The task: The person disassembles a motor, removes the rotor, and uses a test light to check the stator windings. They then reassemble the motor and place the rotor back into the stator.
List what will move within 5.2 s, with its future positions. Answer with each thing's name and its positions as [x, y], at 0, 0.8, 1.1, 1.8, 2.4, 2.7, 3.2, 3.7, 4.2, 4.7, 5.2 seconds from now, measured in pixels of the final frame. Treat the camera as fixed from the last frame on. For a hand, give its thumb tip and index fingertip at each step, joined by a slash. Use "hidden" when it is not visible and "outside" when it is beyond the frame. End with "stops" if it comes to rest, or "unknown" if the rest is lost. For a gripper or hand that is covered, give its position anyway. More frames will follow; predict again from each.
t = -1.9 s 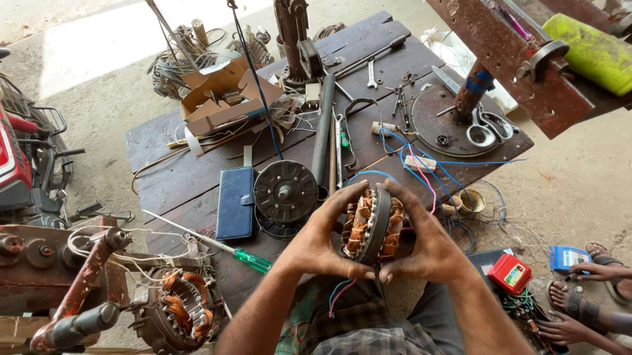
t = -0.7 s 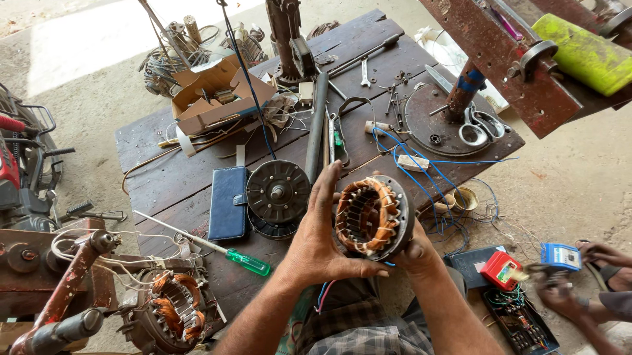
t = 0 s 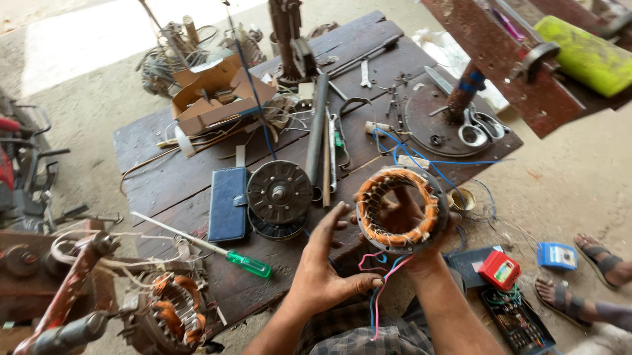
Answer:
copper-wound stator with pink and blue leads: [401, 209] [379, 211] [355, 209] [359, 195] [382, 216] [374, 221] [361, 207] [336, 207] [343, 206] [369, 201] [365, 200]
left hand: [380, 287]/[340, 202] [355, 271]/[340, 195] [341, 263]/[330, 192] [341, 248]/[326, 186] [333, 208]/[339, 201] [336, 211]/[342, 207] [341, 223]/[336, 187] [302, 206]/[333, 214] [302, 202]/[347, 189] [331, 217]/[356, 210] [285, 196]/[279, 184]
right hand: [451, 220]/[402, 174] [416, 226]/[388, 177] [394, 226]/[366, 172] [422, 197]/[349, 170] [401, 199]/[378, 184] [404, 220]/[377, 182] [384, 228]/[374, 170] [386, 192]/[371, 172] [397, 209]/[374, 189] [386, 193]/[377, 190] [379, 194]/[387, 183]

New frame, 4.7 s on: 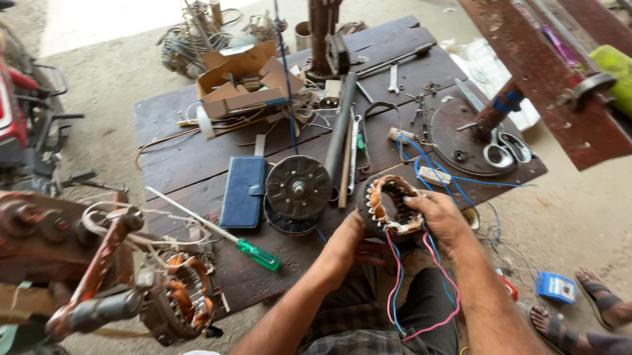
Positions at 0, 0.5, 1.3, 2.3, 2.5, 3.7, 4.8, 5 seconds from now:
copper-wound stator with pink and blue leads: [392, 207] [385, 205] [371, 204] [396, 200] stops
gray motor end cover: [298, 187] [307, 186] [357, 140] [303, 127] stops
black motor end cover: [293, 227] [293, 227] [293, 227] [289, 211] [285, 209] [441, 228] [388, 241] [407, 248]
rotor with steel shaft: [298, 187] [302, 190] [352, 128] [283, 120] stops
left hand: [354, 219]/[377, 215] [309, 193]/[304, 180] [362, 131]/[360, 117] [294, 245]/[292, 236] [295, 242]/[295, 236] [383, 259]/[384, 231] [361, 248]/[367, 218] [373, 255]/[384, 227]
right hand: [408, 201]/[398, 198] [399, 201]/[407, 191] [359, 216]/[370, 194] [322, 275]/[328, 253] [336, 271]/[343, 250] [465, 258]/[455, 234] outside outside

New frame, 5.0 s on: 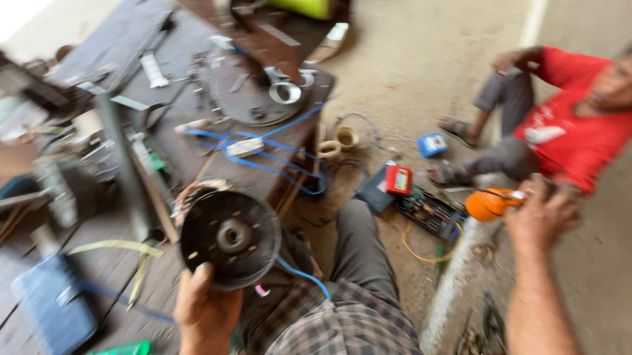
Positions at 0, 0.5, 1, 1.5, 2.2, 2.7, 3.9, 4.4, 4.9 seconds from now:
black motor end cover: [230, 240] [209, 244] [201, 240] [207, 235] [210, 228] [207, 223] [180, 213] [183, 213] [187, 222]
orange oil can: [488, 204] [439, 192] [310, 234] [307, 257] [301, 256] [296, 256] [299, 234] [293, 232] [304, 240]
left hand: [203, 269]/[211, 229] [172, 276]/[194, 242] [188, 278]/[191, 244] [203, 275]/[193, 244] [211, 273]/[195, 242] [206, 269]/[189, 235] [194, 254]/[164, 233] [186, 258]/[166, 232] [186, 271]/[163, 242]
right hand: [516, 202]/[539, 183] [451, 199]/[456, 183] [339, 248]/[335, 226] [342, 262]/[330, 244] [345, 270]/[331, 243] [343, 262]/[330, 237] [346, 248]/[340, 233] [340, 244]/[335, 228] [351, 232]/[343, 225]

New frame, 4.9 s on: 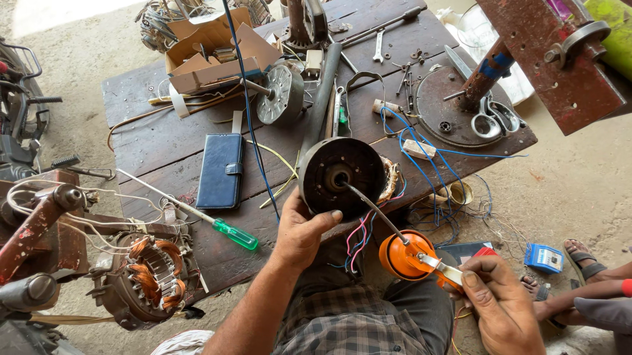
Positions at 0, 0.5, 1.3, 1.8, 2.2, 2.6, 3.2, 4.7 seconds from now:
gray motor end cover: [280, 95] [280, 95] [278, 99] [281, 99] [278, 94] [277, 95] [268, 99] [324, 140]
black motor end cover: [342, 178] [290, 180] [285, 194] stops
rotor with steel shaft: [258, 88] [258, 88] [253, 92] [304, 103] [253, 94] [251, 94] [290, 110] [355, 111]
orange oil can: [408, 255] [447, 229] [423, 183] [420, 180] [416, 171] [415, 172] [416, 174] [423, 224]
left hand: [337, 215]/[329, 182] [282, 196]/[255, 163] [269, 109]/[241, 99] [264, 84]/[264, 90] [299, 105]/[229, 76] [294, 106]/[240, 72] [250, 93]/[249, 93] [316, 144]/[337, 128]
right hand: [472, 279]/[465, 268] [540, 256]/[531, 255] [472, 188]/[474, 187] [468, 181]/[468, 176] [449, 184]/[449, 176] [450, 184]/[450, 176] [450, 182]/[445, 178] [485, 261]/[497, 241]

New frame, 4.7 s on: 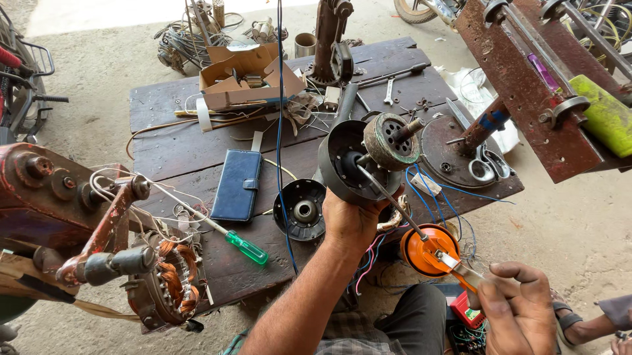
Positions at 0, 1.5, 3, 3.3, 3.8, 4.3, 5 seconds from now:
gray motor end cover: [355, 163] [356, 167] [347, 168] [324, 153] [330, 168] [330, 170] [319, 176]
rotor with steel shaft: [391, 141] [394, 139] [348, 124] [332, 113] [350, 130] [365, 140] [338, 140]
orange oil can: [431, 249] [434, 244] [422, 239] [413, 237] [403, 234] [414, 242] [424, 240]
left hand: [346, 166]/[364, 154] [350, 178]/[345, 159] [342, 178]/[362, 170] [307, 167]/[326, 173] [313, 184]/[334, 189] [319, 185]/[325, 172] [306, 188]/[329, 175]
right hand: [486, 288]/[497, 271] [495, 283]/[486, 286] [508, 281]/[516, 277] [495, 269]/[502, 263] [496, 267]/[498, 271] [500, 278]/[509, 277] [526, 278]/[526, 272]

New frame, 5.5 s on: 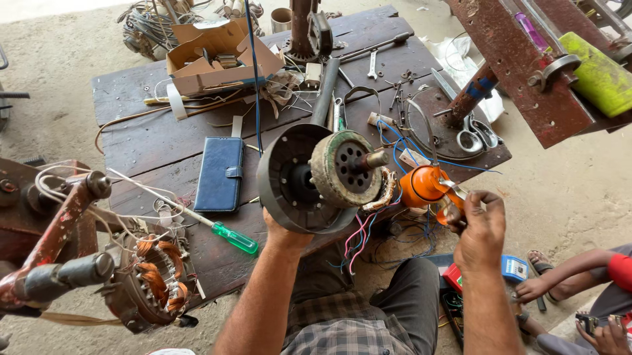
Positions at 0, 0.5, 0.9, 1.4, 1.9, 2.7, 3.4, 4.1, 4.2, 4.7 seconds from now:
gray motor end cover: [301, 180] [307, 175] [307, 176] [284, 174] [290, 172] [291, 168] [298, 178] [286, 174] [291, 170] [279, 175]
rotor with steel shaft: [347, 169] [345, 153] [339, 154] [317, 169] [314, 163] [342, 149] [381, 151] [389, 160] [385, 164] [375, 163]
orange oil can: [424, 186] [400, 184] stops
left hand: [278, 180]/[296, 162] [296, 185]/[296, 170] [278, 178]/[300, 166] [265, 225]/[304, 153] [272, 220]/[310, 160] [265, 215]/[299, 156] [285, 242]/[294, 154] [265, 227]/[289, 162] [282, 227]/[279, 153] [259, 233]/[275, 145]
right hand: [472, 194]/[473, 195] [414, 182]/[438, 144] [335, 182]/[335, 122] [333, 202]/[298, 158] [299, 174]/[316, 132] [340, 193]/[324, 111] [387, 179]/[383, 111] [390, 201]/[392, 117] [385, 212]/[390, 126] [379, 210]/[375, 150]

